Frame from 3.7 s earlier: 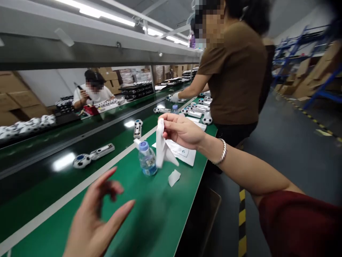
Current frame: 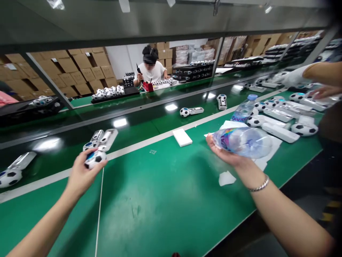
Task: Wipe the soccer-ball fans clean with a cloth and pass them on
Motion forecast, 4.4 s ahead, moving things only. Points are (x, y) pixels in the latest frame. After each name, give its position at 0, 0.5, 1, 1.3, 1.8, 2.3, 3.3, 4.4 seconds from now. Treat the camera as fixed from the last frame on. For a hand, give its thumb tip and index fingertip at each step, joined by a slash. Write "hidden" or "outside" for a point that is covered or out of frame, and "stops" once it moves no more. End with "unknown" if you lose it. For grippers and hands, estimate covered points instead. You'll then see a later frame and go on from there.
white wiping cloth: (208, 136) hidden hidden hidden (127, 143) (114, 166) (128, 139) (99, 166)
clear plastic bottle with blue cap: (243, 142) (213, 143) (211, 148) stops
soccer-ball fan: (101, 151) outside outside stops
soccer-ball fan: (94, 141) (94, 141) (94, 141) (106, 136) (105, 162) (104, 161) (109, 135) (126, 123)
soccer-ball fan: (16, 170) (16, 170) (16, 170) (16, 170) (16, 170) (16, 170) (16, 170) (66, 165)
left hand: (107, 160)/(98, 151) (1, 244)/outside (82, 167)/(70, 160) (120, 140)/(110, 134) (121, 174)/(118, 160) (121, 176)/(117, 162) (121, 142)/(122, 129) (107, 179)/(102, 164)
right hand: (225, 131)/(219, 134) (218, 131)/(216, 121) (226, 127)/(223, 123) (223, 120)/(221, 117) (126, 143)/(128, 140) (114, 167)/(113, 168) (125, 139)/(126, 140) (99, 167)/(97, 167)

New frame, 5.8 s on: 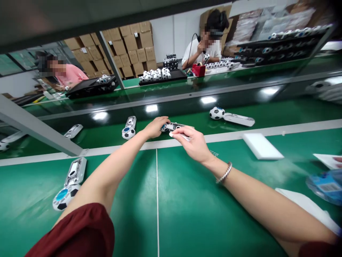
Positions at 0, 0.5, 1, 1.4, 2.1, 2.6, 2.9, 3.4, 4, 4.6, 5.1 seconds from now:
white wiping cloth: (176, 135) (181, 130) (175, 144) (159, 152) (177, 139) (179, 136) (175, 137) (171, 148) (159, 157) (175, 136) (182, 135)
soccer-ball fan: (71, 184) (71, 184) (71, 184) (71, 184) (71, 184) (71, 184) (71, 184) (71, 184) (71, 184) (79, 183) (87, 182)
soccer-ball fan: (171, 128) (263, 112) stops
soccer-ball fan: (129, 128) (142, 120) (168, 149) (170, 152) (167, 142) (214, 131) stops
soccer-ball fan: (72, 132) (72, 132) (72, 132) (72, 132) (72, 132) (72, 132) (106, 130) (161, 154) (165, 152) (169, 127) (169, 127)
left hand: (161, 131)/(170, 125) (151, 129)/(142, 117) (163, 161)/(158, 145) (164, 163)/(162, 148) (156, 148)/(161, 135) (158, 127)/(161, 112) (114, 131)/(105, 131) (158, 167)/(154, 151) (159, 167)/(155, 151) unknown
right hand: (174, 135)/(172, 135) (178, 130)/(176, 130) (170, 143)/(168, 143) (162, 153)/(160, 154) (173, 138)/(171, 138) (176, 136)/(175, 136) (173, 137)/(171, 137) (167, 150)/(165, 150) (160, 159)/(158, 159) (175, 135)/(174, 135) (178, 133)/(177, 133)

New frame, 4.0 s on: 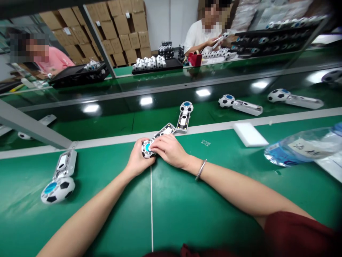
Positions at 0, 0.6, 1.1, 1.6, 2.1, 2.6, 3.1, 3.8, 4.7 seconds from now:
white wiping cloth: (151, 148) (167, 127) (174, 126) (154, 155) (147, 170) (159, 142) (164, 141) (163, 139) (145, 168)
soccer-ball fan: (60, 178) (63, 180) (66, 182) (146, 170) (149, 166) (146, 165) (143, 120) (210, 108) (210, 108)
soccer-ball fan: (156, 142) (161, 117) stops
soccer-ball fan: (36, 127) (36, 127) (36, 127) (36, 127) (36, 127) (36, 127) (36, 127) (101, 120) (140, 161)
right hand: (152, 150)/(150, 150) (168, 126)/(166, 127) (170, 124)/(169, 125) (154, 156)/(152, 156) (146, 171)/(146, 172) (157, 143)/(156, 143) (160, 141)/(159, 142) (161, 138)/(160, 140) (145, 169)/(144, 169)

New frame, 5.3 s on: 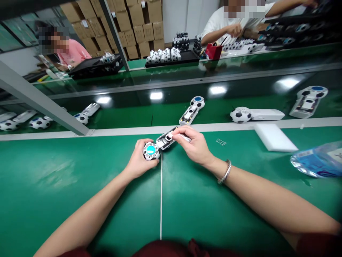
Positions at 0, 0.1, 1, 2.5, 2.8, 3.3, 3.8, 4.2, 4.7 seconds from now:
white wiping cloth: (179, 136) (177, 135) (174, 138) (173, 137) (173, 139) (174, 139) (173, 137) (177, 135) (159, 148)
soccer-ball fan: (159, 145) (155, 132) (305, 95) stops
soccer-ball fan: (87, 114) (87, 114) (102, 108) (164, 144) (160, 118) (257, 90) stops
soccer-ball fan: (42, 122) (42, 122) (42, 122) (42, 122) (42, 122) (42, 122) (103, 107) (165, 131) (174, 141)
left hand: (155, 159)/(151, 142) (146, 142)/(151, 128) (110, 117)/(98, 114) (161, 158)/(158, 142) (152, 129)/(154, 113) (120, 112)/(107, 102) (110, 114)/(98, 111) (156, 145)/(151, 131) (167, 154)/(162, 139)
right hand: (175, 135)/(172, 136) (173, 135)/(171, 135) (171, 136)/(170, 138) (171, 138)/(169, 138) (170, 139)/(168, 140) (171, 137)/(168, 140) (170, 137)/(169, 138) (174, 134)/(173, 135) (161, 148)/(159, 148)

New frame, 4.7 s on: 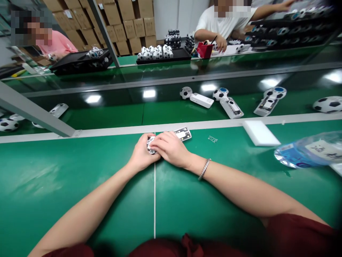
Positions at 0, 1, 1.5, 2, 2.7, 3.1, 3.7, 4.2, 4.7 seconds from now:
white wiping cloth: (151, 148) (170, 131) (175, 126) (176, 126) (162, 140) (159, 141) (169, 131) (170, 133) (174, 124)
soccer-ball fan: (166, 140) (164, 114) (244, 101) stops
soccer-ball fan: (51, 116) (51, 116) (51, 116) (100, 100) (164, 136) (165, 138) (163, 138) (172, 111) (183, 108)
soccer-ball fan: (11, 123) (11, 123) (11, 123) (11, 123) (11, 123) (11, 123) (11, 123) (11, 123) (83, 105)
left hand: (160, 154)/(155, 138) (157, 120)/(158, 105) (101, 110)/(81, 104) (102, 115)/(91, 112) (161, 150)/(155, 139) (162, 153)/(156, 139) (160, 152)/(154, 137) (159, 112)/(165, 100) (96, 114)/(89, 113)
right hand: (153, 147)/(151, 148) (167, 131)/(165, 132) (172, 125)/(171, 126) (172, 125)/(170, 126) (163, 142)/(159, 142) (159, 142)/(158, 143) (169, 131)/(166, 132) (168, 132)/(166, 134) (172, 123)/(171, 125)

